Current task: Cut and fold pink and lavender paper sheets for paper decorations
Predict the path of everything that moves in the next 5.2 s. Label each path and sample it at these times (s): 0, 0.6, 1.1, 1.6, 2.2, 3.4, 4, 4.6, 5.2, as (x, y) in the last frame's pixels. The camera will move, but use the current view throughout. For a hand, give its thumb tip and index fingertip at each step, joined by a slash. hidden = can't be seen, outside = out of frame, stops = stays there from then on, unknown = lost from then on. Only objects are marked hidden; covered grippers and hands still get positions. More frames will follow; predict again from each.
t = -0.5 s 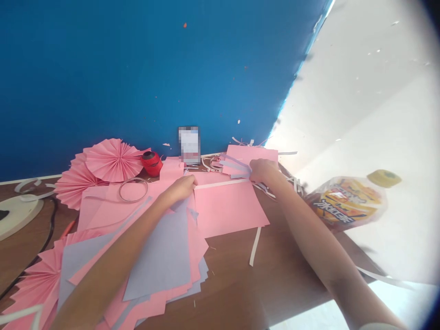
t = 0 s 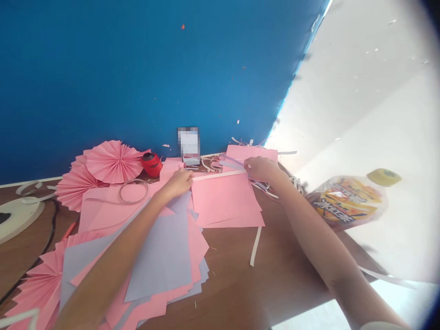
pink paper sheet with white tape strip: (221, 196) (217, 192) (217, 189) (216, 188) (215, 187) (216, 188) (216, 175) (210, 165) (206, 169)
stack of lavender and pink paper sheets: (152, 262) (152, 262) (164, 253) stops
left hand: (190, 179)/(192, 183) (190, 175)/(196, 173) (233, 170)/(234, 166) (224, 166)/(221, 170) (224, 161)/(225, 165) (222, 170)/(223, 166) (213, 160)/(210, 160) (203, 154)/(200, 152) (201, 155)/(200, 153)
right hand: (252, 171)/(247, 169) (246, 168)/(242, 168) (237, 170)/(233, 171) (231, 166)/(226, 166) (230, 159)/(226, 161) (245, 153)/(242, 146) (229, 152)/(229, 147) (228, 178)/(224, 185) (221, 192)/(211, 190)

